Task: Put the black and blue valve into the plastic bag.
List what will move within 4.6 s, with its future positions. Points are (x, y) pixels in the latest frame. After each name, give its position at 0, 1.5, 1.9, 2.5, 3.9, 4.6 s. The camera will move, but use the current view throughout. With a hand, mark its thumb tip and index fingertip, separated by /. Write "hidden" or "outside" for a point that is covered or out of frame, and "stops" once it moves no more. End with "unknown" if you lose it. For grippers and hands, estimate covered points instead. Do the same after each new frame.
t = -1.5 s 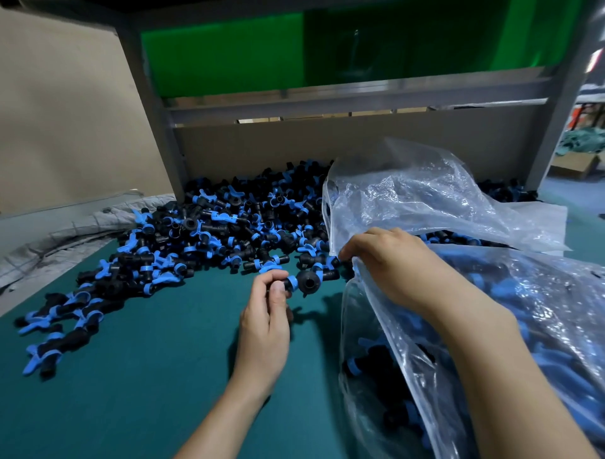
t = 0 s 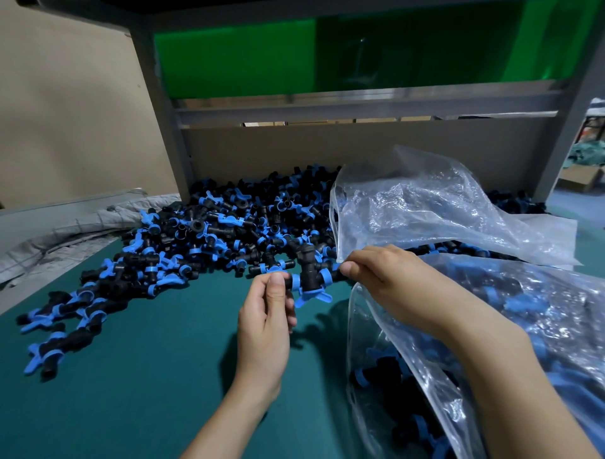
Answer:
clear plastic bag of valves: (482, 358) (546, 375) (525, 367) (506, 364) (481, 360) (481, 360)
black and blue valve: (269, 267) (269, 267) (269, 267) (269, 267) (325, 289) (310, 282)
right hand: (341, 263)/(354, 286) (381, 249)/(381, 267) (372, 247)/(379, 269) (383, 247)/(382, 267) (338, 279)/(330, 274) (360, 269)/(328, 253)

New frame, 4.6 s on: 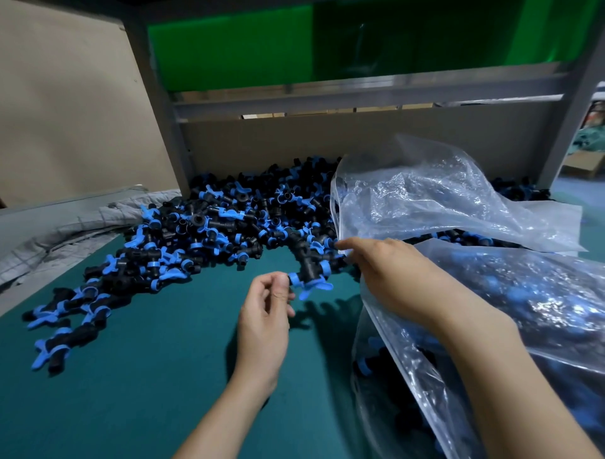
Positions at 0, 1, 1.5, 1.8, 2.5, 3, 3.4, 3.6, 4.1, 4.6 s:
clear plastic bag of valves: (484, 348) hidden hidden hidden hidden (499, 341) (489, 344) stops
black and blue valve: (324, 260) (324, 260) (324, 260) (324, 260) (324, 260) (324, 262) (309, 285) (312, 291) stops

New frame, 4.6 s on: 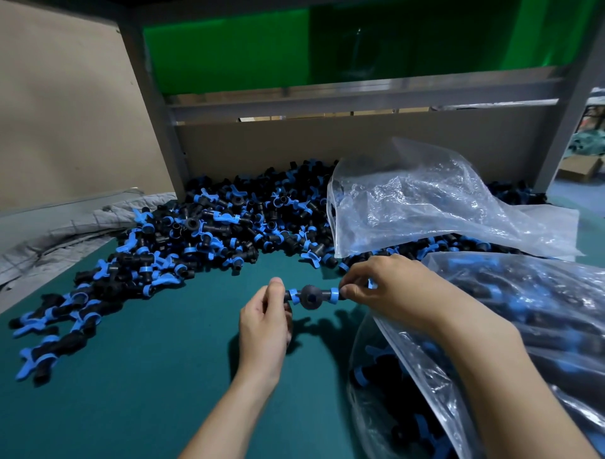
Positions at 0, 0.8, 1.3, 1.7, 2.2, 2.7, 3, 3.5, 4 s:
clear plastic bag of valves: (487, 354) (561, 394) (562, 393) (516, 363) (483, 353) (483, 353) (482, 360) stops
black and blue valve: (236, 261) (236, 261) (236, 261) (236, 261) (235, 261) (246, 264) (299, 286) (319, 290) (315, 285)
left hand: (274, 279)/(282, 304) (386, 352)/(397, 347) unknown
right hand: (337, 284)/(337, 286) (337, 194)/(387, 254) (338, 199)/(380, 252) (350, 214)/(386, 265) (359, 235)/(395, 271) (362, 237)/(394, 274) (340, 261)/(347, 270) (339, 269)/(342, 276) (337, 279)/(342, 273)

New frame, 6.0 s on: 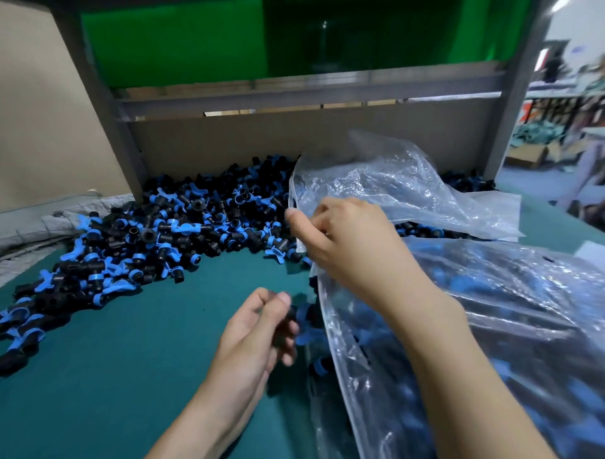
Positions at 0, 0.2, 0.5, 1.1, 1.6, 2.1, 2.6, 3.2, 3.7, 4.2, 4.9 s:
clear plastic bag of valves: (463, 346) (479, 354) (485, 351) (444, 344) (435, 341) (434, 339) (425, 340) stops
black and blue valve: hidden hidden hidden hidden hidden (208, 258) (252, 272) (277, 280) (279, 287) (279, 283) (273, 278)
right hand: (286, 207)/(333, 254) (281, 196)/(330, 248) (283, 195)/(330, 249) (306, 237)/(344, 269) (317, 243)/(348, 273) (317, 244)/(348, 272) (291, 261)/(295, 255) (306, 278)/(291, 277) (305, 277)/(294, 275) (305, 279)/(295, 281) (298, 282)/(299, 282)

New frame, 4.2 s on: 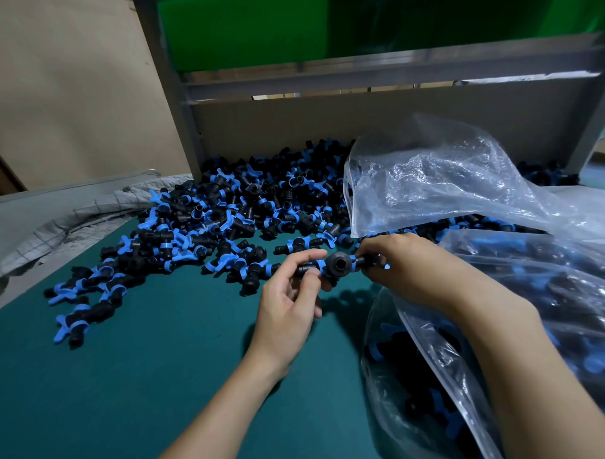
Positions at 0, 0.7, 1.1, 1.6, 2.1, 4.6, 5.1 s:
clear plastic bag of valves: (493, 339) (493, 339) (493, 339) (493, 339) (493, 339) (525, 343) (501, 340)
black and blue valve: (337, 265) (331, 260) (316, 257) (304, 261) (345, 241) hidden hidden
left hand: (316, 270)/(329, 255) (304, 258)/(308, 261) (303, 267)/(316, 271) (308, 269)/(313, 262) (340, 255)/(335, 237) (367, 281)/(354, 284) (303, 282)/(302, 281)
right hand: (362, 264)/(352, 264) (356, 266)/(355, 266) (330, 260)/(328, 249) (317, 271)/(309, 253) (341, 271)/(346, 272) (353, 201)/(408, 238) (347, 247)/(354, 262)

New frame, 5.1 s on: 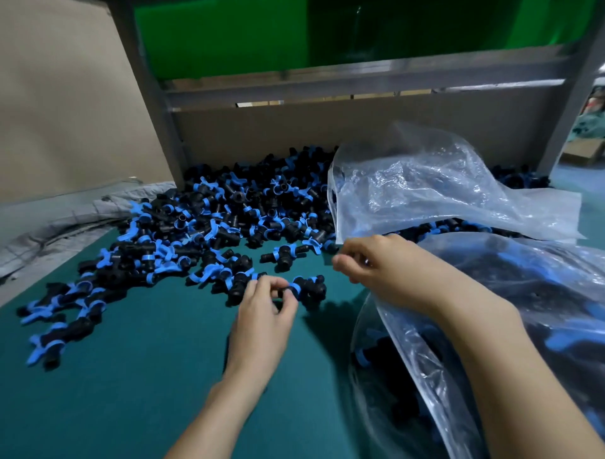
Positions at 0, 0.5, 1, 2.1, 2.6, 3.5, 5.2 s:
black and blue valve: (308, 289) (310, 284) (304, 281) (314, 276) (296, 273) hidden hidden
left hand: (289, 291)/(288, 290) (276, 270)/(282, 266) (271, 269)/(278, 266) (283, 268)/(286, 262) (267, 265)/(273, 265) unknown
right hand: (331, 255)/(338, 270) (335, 276)/(332, 275) (333, 274)/(334, 284) (338, 280)/(341, 284) (327, 272)/(347, 302) unknown

